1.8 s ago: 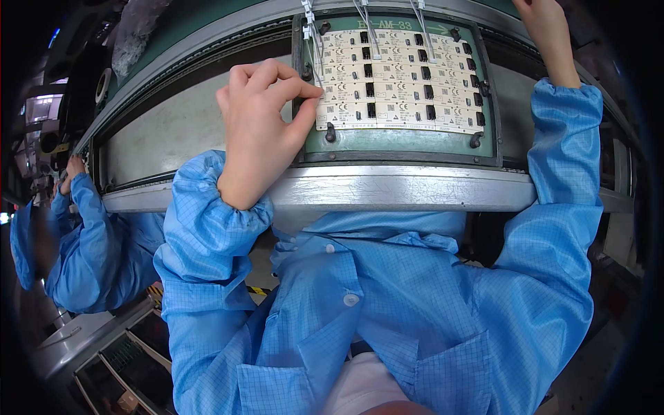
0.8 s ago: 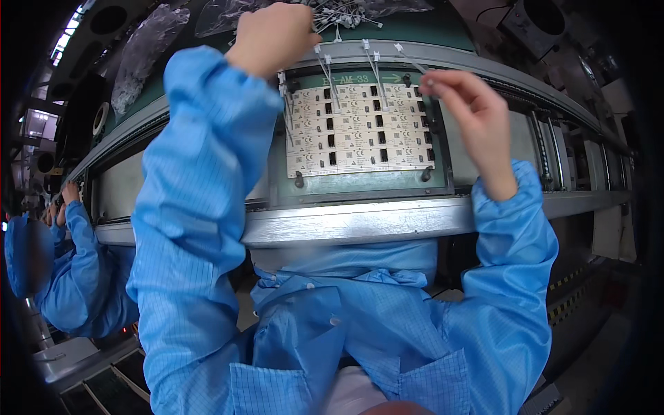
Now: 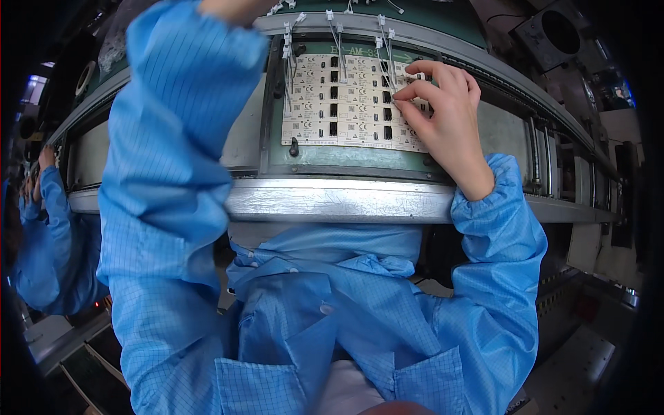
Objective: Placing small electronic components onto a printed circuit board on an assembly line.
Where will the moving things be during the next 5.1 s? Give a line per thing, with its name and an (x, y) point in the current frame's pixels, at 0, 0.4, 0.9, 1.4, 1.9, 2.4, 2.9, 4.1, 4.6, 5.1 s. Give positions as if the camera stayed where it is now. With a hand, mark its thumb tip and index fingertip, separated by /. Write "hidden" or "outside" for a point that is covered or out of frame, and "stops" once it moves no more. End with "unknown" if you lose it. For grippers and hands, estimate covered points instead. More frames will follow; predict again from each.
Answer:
wire with white connector: hidden (340, 35) (345, 55) (349, 65) (347, 68) (347, 68) hidden hidden hidden hidden
wire with white connector: hidden hidden hidden hidden (454, 28) (365, 51) (350, 81) stops
wire with white connector: hidden hidden hidden hidden hidden hidden hidden (295, 73) (302, 91) (292, 73)
left hand: outside (334, 69)/(337, 61) (327, 90)/(329, 86) (329, 97)/(329, 92) (286, 8)/(282, 5) outside outside (291, 111)/(304, 98) (288, 129)/(290, 124) (277, 117)/(281, 112)
right hand: (405, 103)/(406, 98) (422, 80)/(418, 70) (408, 9)/(409, 9) outside (460, 43)/(455, 35) (381, 83)/(378, 74) (370, 115)/(368, 109) outside unknown

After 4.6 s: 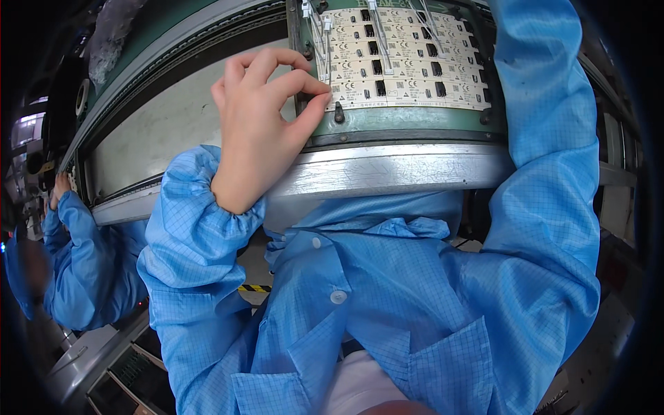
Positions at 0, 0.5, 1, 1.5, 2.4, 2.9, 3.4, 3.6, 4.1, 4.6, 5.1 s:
wire with white connector: (328, 56) (311, 37) (332, 64) (329, 71) stops
wire with white connector: hidden hidden (498, 14) (469, 27) (444, 39) hidden hidden hidden hidden hidden hidden
wire with white connector: hidden hidden hidden hidden hidden outside (390, 31) (385, 50) (383, 56) (386, 56) (384, 69)
wire with white connector: hidden hidden hidden hidden hidden hidden hidden hidden hidden (436, 44) (448, 59)
left hand: (317, 101)/(318, 96) (301, 90)/(305, 83) (312, 123)/(330, 106) outside outside outside (405, 93)/(405, 89) (376, 94)/(378, 90) (364, 95)/(367, 89) (381, 112)/(385, 96) (284, 21)/(292, 12)

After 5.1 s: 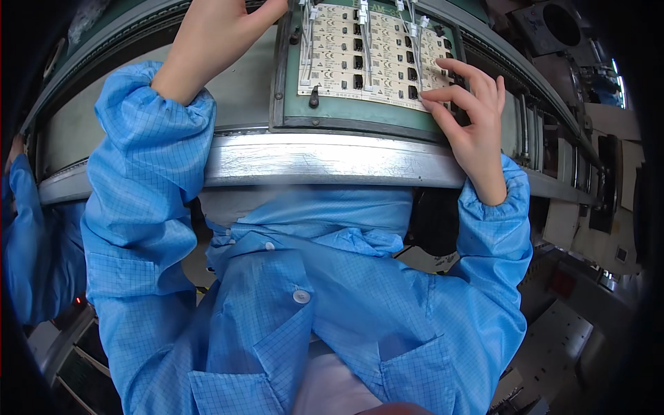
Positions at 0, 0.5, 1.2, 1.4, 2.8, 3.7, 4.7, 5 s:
left hand: outside (298, 10)/outside outside outside outside outside outside outside
right hand: (432, 103)/(431, 97) (476, 96)/(495, 72) outside outside (381, 2)/outside (386, 5)/outside (389, 1)/outside outside

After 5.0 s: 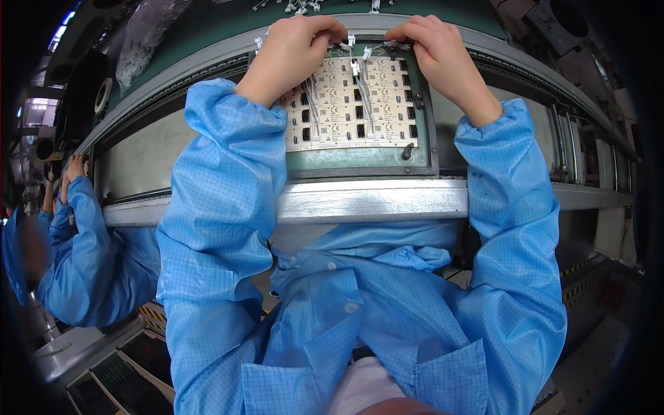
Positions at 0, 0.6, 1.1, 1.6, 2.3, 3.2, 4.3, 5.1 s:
left hand: (324, 34)/(341, 30) (320, 37)/(339, 30) (270, 36)/(258, 34) (281, 52)/(286, 46) (292, 44)/(300, 37) (323, 44)/(322, 41) (278, 106)/(286, 97) (252, 79)/(258, 69)
right hand: (419, 40)/(393, 36) (415, 38)/(390, 35) (412, 39)/(392, 35) (409, 41)/(392, 36) (338, 29)/(335, 29) (352, 22)/(350, 10) (424, 110)/(400, 107) (306, 91)/(299, 89)

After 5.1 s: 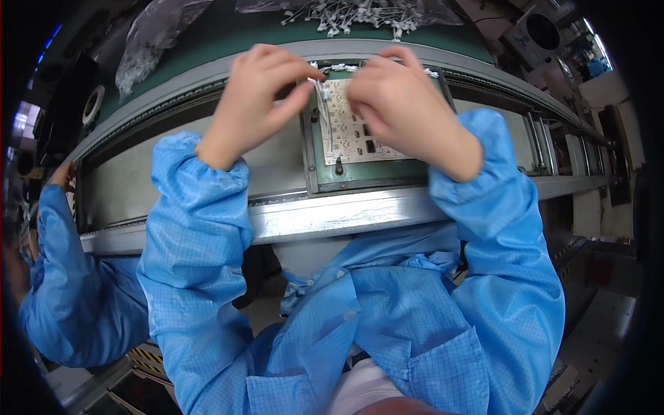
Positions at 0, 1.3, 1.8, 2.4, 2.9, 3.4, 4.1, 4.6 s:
green carrier with white circuit board: (363, 127) (562, 131) (587, 145) (592, 139) (608, 152) (608, 152) (608, 152) hidden
wire with white connector: hidden hidden hidden hidden hidden hidden (363, 12) (426, 67)
wire with white connector: hidden hidden hidden hidden hidden hidden (349, 2) (373, 35)
left hand: (303, 88)/(309, 80) (275, 228)/(276, 208) (304, 193)/(246, 176) (249, 216)/(222, 202) (318, 84)/(324, 69) (340, 13)/(323, 18) (340, 22)/(348, 37) (390, 93)/(394, 96)
right hand: (356, 105)/(349, 103) (548, 138)/(570, 129) (575, 154)/(590, 147) (585, 149)/(593, 145) (564, 110)/(565, 101) (482, 76)/(480, 70) (377, 53)/(367, 44) (407, 76)/(394, 78)

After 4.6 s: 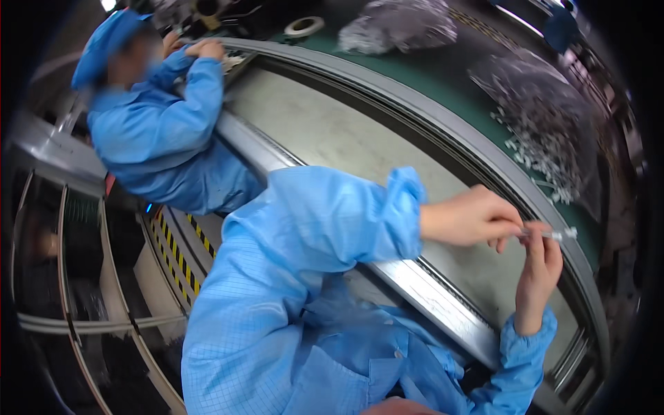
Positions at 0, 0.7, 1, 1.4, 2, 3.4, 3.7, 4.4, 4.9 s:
wire with white connector: (548, 234) (564, 252) (545, 266) (525, 266) (521, 271) (550, 263) (517, 291) (526, 259) (524, 260)
wire with white connector: (536, 183) (521, 250) (469, 268) hidden hidden hidden hidden hidden hidden
left hand: (514, 233)/(514, 237) (512, 240)/(507, 235) (499, 256)/(493, 250) (486, 272)/(480, 262) (476, 279)/(475, 271) (485, 265)/(488, 260) (486, 265)/(494, 257) (492, 260)/(496, 251) (486, 256)/(496, 249)
right hand: (532, 229)/(524, 223) (559, 254)/(546, 255) (540, 275)/(526, 284) (525, 280)/(514, 290) (520, 285)/(511, 283) (528, 287)/(519, 299) (528, 282)/(515, 283) (528, 270)/(512, 284) (514, 273)/(500, 289)

